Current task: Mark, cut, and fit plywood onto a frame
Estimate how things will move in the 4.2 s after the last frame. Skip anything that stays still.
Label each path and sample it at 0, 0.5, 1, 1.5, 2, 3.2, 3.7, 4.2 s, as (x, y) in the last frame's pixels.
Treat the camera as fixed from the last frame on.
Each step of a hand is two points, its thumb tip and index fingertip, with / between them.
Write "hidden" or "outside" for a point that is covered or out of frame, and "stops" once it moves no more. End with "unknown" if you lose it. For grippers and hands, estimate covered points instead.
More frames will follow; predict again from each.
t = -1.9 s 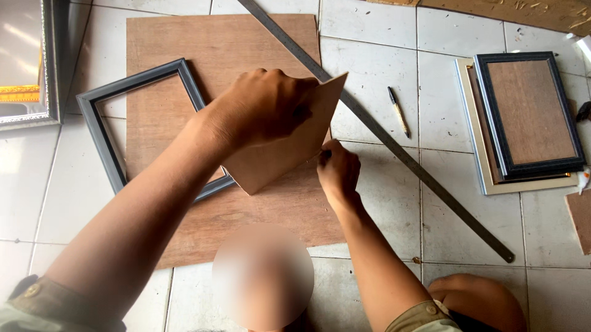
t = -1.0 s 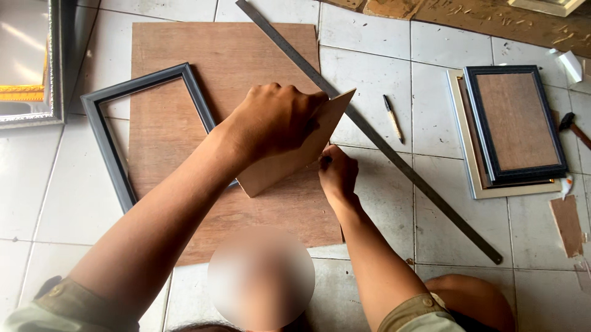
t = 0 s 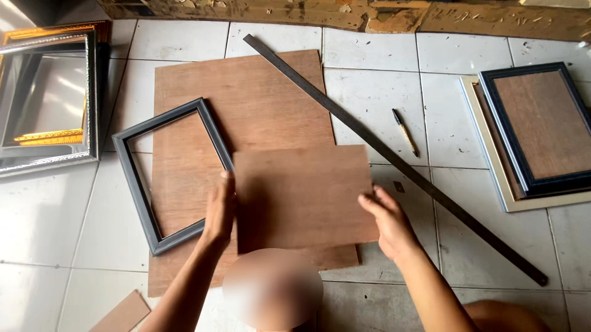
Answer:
small plywood panel: (305, 198) (428, 116) (304, 191) (279, 193) (277, 197) (298, 177) (309, 151) (318, 171)
dark gray picture frame: (178, 175) (241, 181) (282, 199) (280, 198) (277, 197) (297, 177) (308, 151) (317, 172)
left hand: (234, 170)/(238, 181) (264, 235)/(267, 202) (213, 224)/(209, 213) (217, 217)/(210, 197) (230, 218)/(209, 196) (249, 225)/(243, 210) (269, 217)/(258, 206) (286, 234)/(275, 230)
right hand: (362, 195)/(375, 185) (459, 168)/(458, 164) (358, 184)/(364, 167) (331, 182)/(336, 164) (322, 198)/(340, 173) (356, 196)/(362, 183) (345, 197)/(345, 194) (347, 198)/(350, 195)

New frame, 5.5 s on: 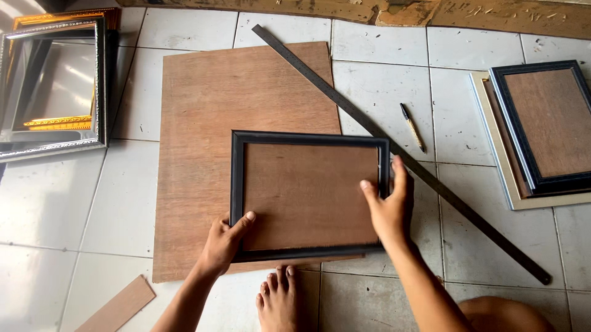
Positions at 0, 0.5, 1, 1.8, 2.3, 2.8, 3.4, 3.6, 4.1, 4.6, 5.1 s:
small plywood panel: (311, 196) (297, 180) (287, 182) (290, 161) stops
dark gray picture frame: (311, 196) (271, 168) (127, 215) (148, 215) stops
long steel ruler: (397, 150) (397, 150) (397, 150) (370, 143) (331, 161) (339, 169) (351, 171) (350, 169) (341, 169) stops
left hand: (253, 214)/(226, 231) (215, 200)/(221, 217) (183, 274)/(197, 268) (318, 220)/(325, 173) (330, 214)/(319, 164) (330, 198)/(317, 168) (335, 185)/(338, 151) (336, 187)/(334, 152) (335, 180)/(326, 144) (334, 175)/(327, 138) (335, 174)/(326, 139)
right hand: (366, 183)/(391, 162) (361, 179)/(371, 174) (303, 124)/(303, 120) (423, 214)/(431, 199) (348, 251)/(359, 242) (338, 248)/(351, 226) (338, 258)/(349, 226) (342, 263)/(342, 234) stops

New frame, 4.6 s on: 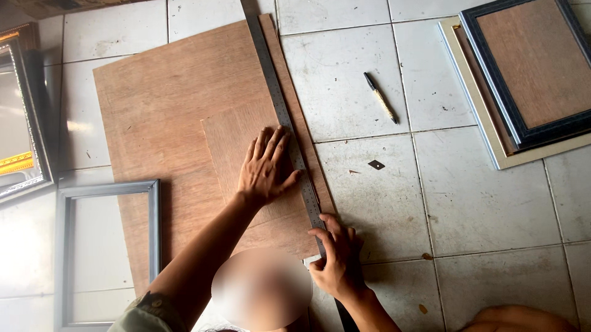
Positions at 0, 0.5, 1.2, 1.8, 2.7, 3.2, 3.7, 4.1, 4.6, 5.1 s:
small cutter blade: (376, 165) (376, 165) (376, 165) (376, 165) (377, 163) (354, 170) (347, 158) (321, 167) (310, 188) (312, 180)
left hand: (300, 172)/(286, 133) (301, 172)/(285, 136) (300, 171)/(285, 133) (301, 168)/(286, 130) (306, 191)/(289, 139) (307, 190)/(289, 141) (306, 190)/(289, 139) (306, 190)/(286, 141) stops
right hand: (324, 264)/(312, 234) (327, 266)/(313, 235) (324, 260)/(315, 231) (328, 257)/(314, 228) (377, 168)/(379, 161) (348, 175)/(353, 170) (346, 162)/(348, 159) (321, 167)/(327, 165) (312, 189)/(323, 193) (316, 178)/(327, 188)

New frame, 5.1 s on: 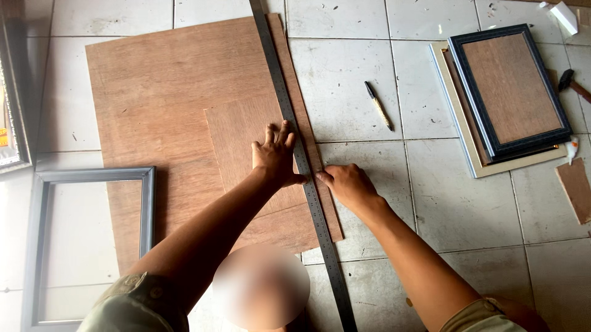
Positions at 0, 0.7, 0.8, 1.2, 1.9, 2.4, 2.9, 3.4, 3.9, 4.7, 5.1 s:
small cutter blade: (315, 175) (305, 147) (303, 143) (304, 145) (306, 155) (309, 164) (307, 176) (317, 194) (312, 180) (311, 180) (315, 197)
right hand: (319, 173)/(328, 183) (308, 153)/(311, 162) (306, 148)/(311, 157) (307, 147)/(312, 158) (307, 156)/(313, 169) (310, 166)/(315, 175) (310, 174)/(314, 182) (320, 197)/(325, 206) (313, 180)/(319, 191) (312, 180)/(319, 189) (317, 197)/(323, 206)

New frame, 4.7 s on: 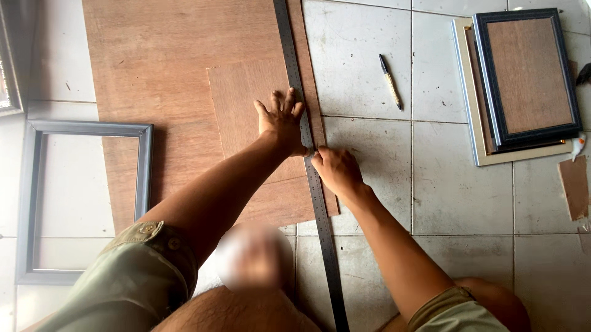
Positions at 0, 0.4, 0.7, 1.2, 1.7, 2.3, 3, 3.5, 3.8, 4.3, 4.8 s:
small cutter blade: (315, 153) (317, 170) (320, 176) (314, 134) (312, 141) (317, 179) (311, 133) (311, 156) (316, 174) (316, 140) (312, 138)
right hand: (316, 153)/(321, 163) (318, 171)/(324, 181) (322, 179)/(327, 188) (314, 135)/(318, 146) (313, 143)/(316, 153) (321, 181)/(326, 191) (312, 137)/(313, 146) (314, 158)/(318, 168) (320, 176)/(326, 185) (321, 142)/(324, 155) (311, 141)/(317, 152)

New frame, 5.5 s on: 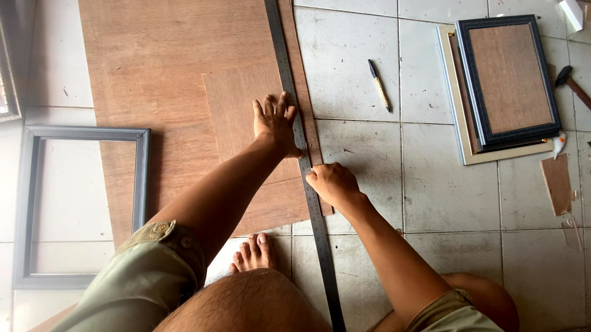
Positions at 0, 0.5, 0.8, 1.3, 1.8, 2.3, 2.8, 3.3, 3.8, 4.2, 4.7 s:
small plywood panel: (253, 124) (253, 124) (253, 124) (239, 136) (237, 142) (247, 158) (245, 155) (244, 149) (243, 149) (240, 140) (254, 146)
long steel ruler: (297, 130) (297, 130) (297, 130) (312, 146) stops
small cutter blade: (311, 171) (320, 168) (357, 158) stops
left hand: (304, 160)/(291, 111) (303, 159)/(292, 110) (304, 160)/(291, 110) (277, 167)/(268, 129) (282, 194)/(281, 169) (289, 208)/(291, 197) (288, 204)/(288, 196) (287, 198)/(290, 186) (294, 197)/(297, 186) (290, 187)/(307, 164) (292, 192)/(293, 167)
right hand: (314, 173)/(319, 182) (322, 169)/(329, 179) (348, 167)/(365, 168) (325, 217)/(325, 194) (312, 184)/(312, 178) (300, 177)/(298, 177) (301, 172)/(297, 178) (312, 174)/(303, 187) (305, 179)/(303, 172) (336, 182)/(339, 197) (357, 160)/(357, 155)

